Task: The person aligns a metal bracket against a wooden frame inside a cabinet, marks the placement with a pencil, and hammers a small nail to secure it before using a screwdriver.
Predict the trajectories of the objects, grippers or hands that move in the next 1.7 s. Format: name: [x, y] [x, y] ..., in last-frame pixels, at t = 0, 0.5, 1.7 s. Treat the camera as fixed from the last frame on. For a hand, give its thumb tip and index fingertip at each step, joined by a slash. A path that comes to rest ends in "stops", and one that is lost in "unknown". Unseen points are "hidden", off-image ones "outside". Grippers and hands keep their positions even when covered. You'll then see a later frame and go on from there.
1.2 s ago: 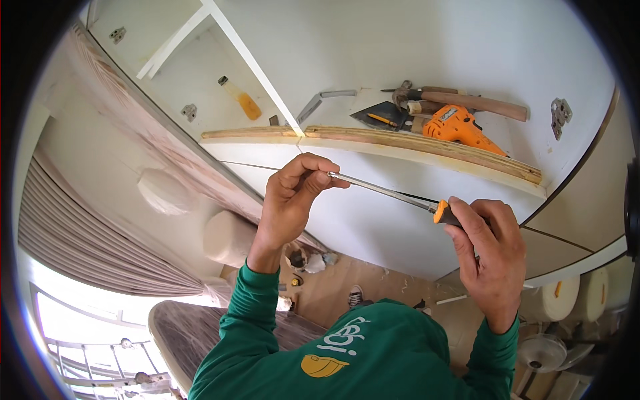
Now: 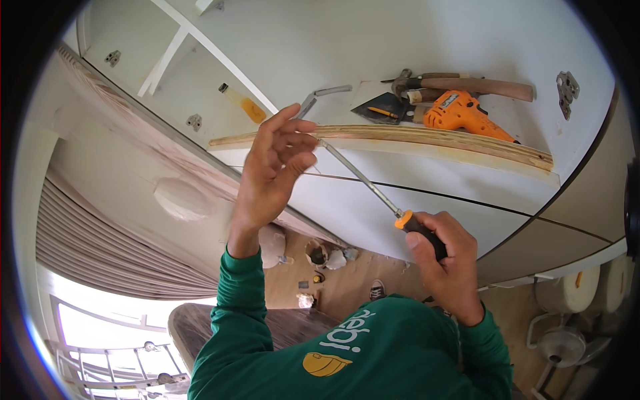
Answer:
screwdriver with orange and black handle: [392, 207] [420, 132] [377, 116]
left hand: [306, 148]/[303, 112] [281, 123]/[288, 114] [283, 123]/[285, 123]
right hand: [410, 239]/[417, 221] [453, 156]/[459, 130] [418, 143]/[423, 128]

